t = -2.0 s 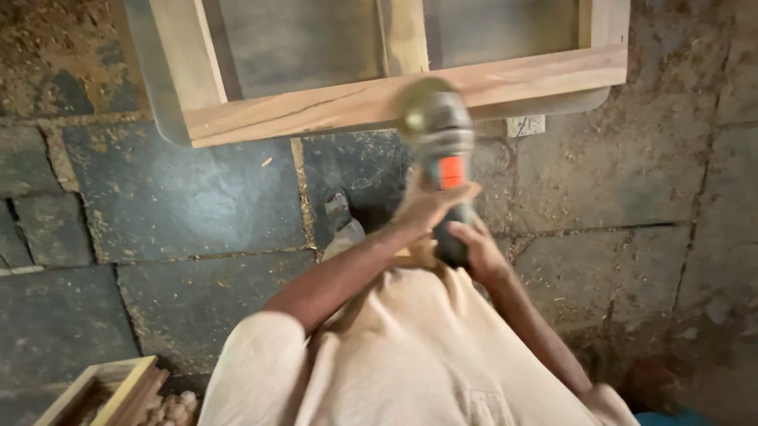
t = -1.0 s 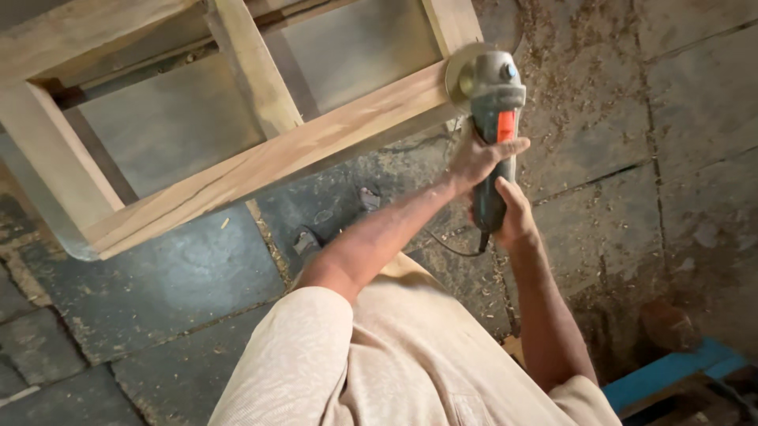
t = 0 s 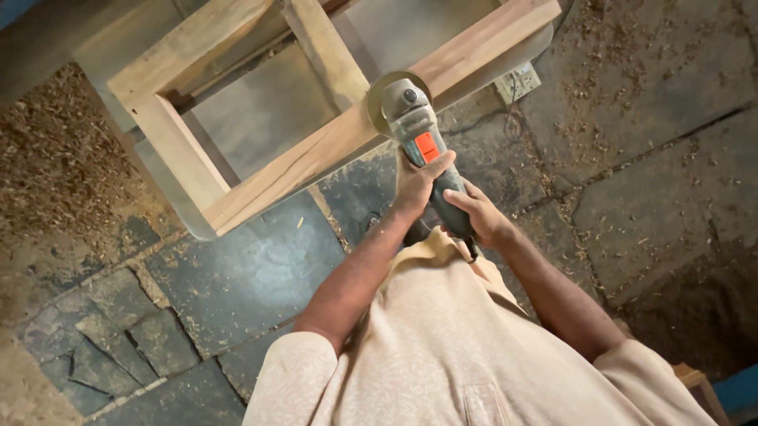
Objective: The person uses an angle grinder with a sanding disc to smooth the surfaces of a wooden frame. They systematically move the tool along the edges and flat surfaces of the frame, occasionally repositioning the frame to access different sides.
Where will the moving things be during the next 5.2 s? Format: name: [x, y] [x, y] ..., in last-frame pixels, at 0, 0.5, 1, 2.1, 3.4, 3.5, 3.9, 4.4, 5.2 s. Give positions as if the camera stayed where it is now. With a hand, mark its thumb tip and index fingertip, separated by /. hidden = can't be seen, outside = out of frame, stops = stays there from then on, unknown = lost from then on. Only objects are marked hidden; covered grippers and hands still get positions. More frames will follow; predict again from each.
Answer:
angle grinder with sanding disc: [424, 147] [394, 159] [343, 184] [375, 183] outside outside [666, 27] [639, 27] outside
wooden frame with crossbar: [326, 50] [326, 50] [326, 50] [326, 50] [326, 50] [326, 50] [332, 55] [327, 13] [352, 56]
left hand: [449, 155]/[427, 138] [417, 166]/[396, 150] [363, 188]/[345, 175] [401, 192]/[374, 170] outside outside [503, 86]/[481, 25] [568, 77]/[540, 12] outside
right hand: [448, 193]/[439, 183] [419, 204]/[411, 195] [372, 223]/[369, 218] [409, 225]/[401, 208] [598, 45]/[573, 45] [594, 54]/[569, 50] [650, 97]/[619, 84] [627, 98]/[597, 80] outside

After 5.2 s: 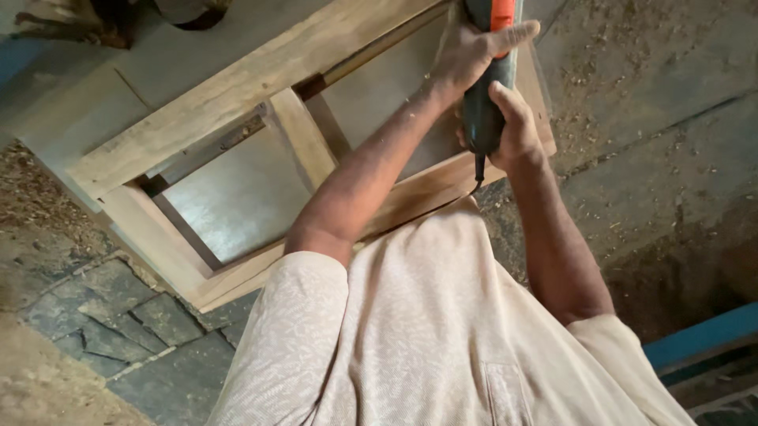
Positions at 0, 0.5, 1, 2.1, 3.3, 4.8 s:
angle grinder with sanding disc: [490, 26] [469, 41] [495, 63] [514, 199] [452, 81] [507, 175]
left hand: [530, 31]/[504, 15] [507, 44]/[488, 42] [529, 74]/[496, 41] [551, 231]/[511, 168] [485, 89]/[468, 71] [545, 201]/[517, 149]
right hand: [496, 87]/[474, 85] [479, 99]/[459, 88] [501, 123]/[476, 124] [520, 261]/[495, 236] [459, 134]/[443, 122] [511, 232]/[489, 221]

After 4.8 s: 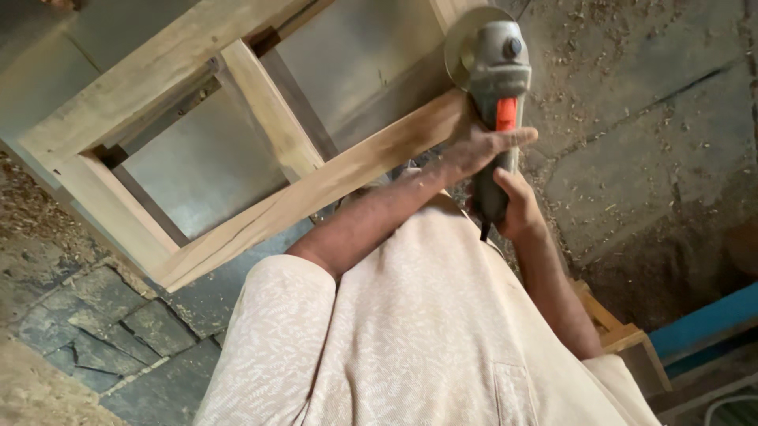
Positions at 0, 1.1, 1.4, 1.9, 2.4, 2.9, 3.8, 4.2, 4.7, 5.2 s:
angle grinder with sanding disc: [499, 116] outside [452, 25] [421, 71] [518, 70] [514, 122] [541, 195] [552, 71] outside [368, 110]
left hand: [534, 135]/[509, 93] outside [480, 47]/[466, 15] [448, 101]/[433, 61] [552, 86]/[532, 42] [548, 139]/[514, 86] [576, 206]/[535, 155] [595, 65]/[560, 34] outside [397, 118]/[391, 113]
right hand: [500, 171]/[479, 167] [500, 32]/[479, 36] [447, 95]/[441, 83] [431, 152]/[428, 126] [518, 140]/[498, 124] [516, 188]/[492, 180] [540, 253]/[518, 237] [553, 132]/[529, 131] [550, 64]/[517, 76] [402, 164]/[396, 154]

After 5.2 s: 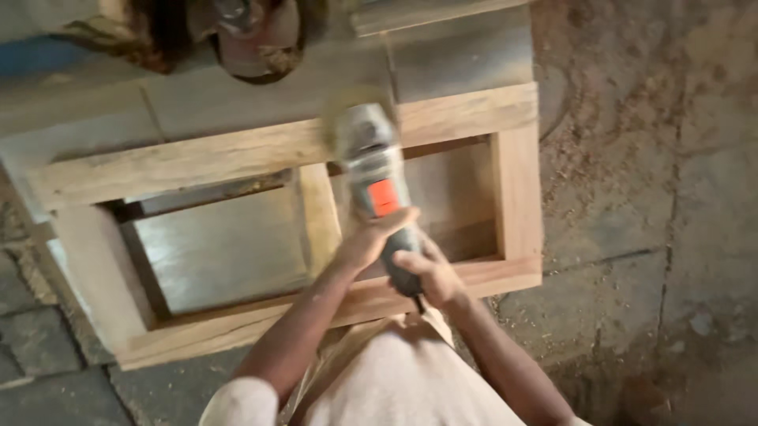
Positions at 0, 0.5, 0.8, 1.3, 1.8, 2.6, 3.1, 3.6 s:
angle grinder with sanding disc: [379, 192] [514, 209] [623, 206] [630, 222] [612, 244] [581, 297] [572, 303] [623, 136]
left hand: [409, 212]/[403, 202] [550, 231]/[518, 184] [671, 234]/[625, 176] [684, 252]/[640, 197] [657, 270]/[616, 216] [620, 328]/[591, 267] [606, 336]/[585, 277] [662, 153]/[634, 113]
right hand: [401, 254]/[392, 235] [519, 268]/[495, 258] [617, 261]/[578, 250] [621, 276]/[579, 267] [611, 295]/[576, 283] [577, 346]/[548, 324] [556, 350]/[535, 327] [602, 184]/[575, 179]

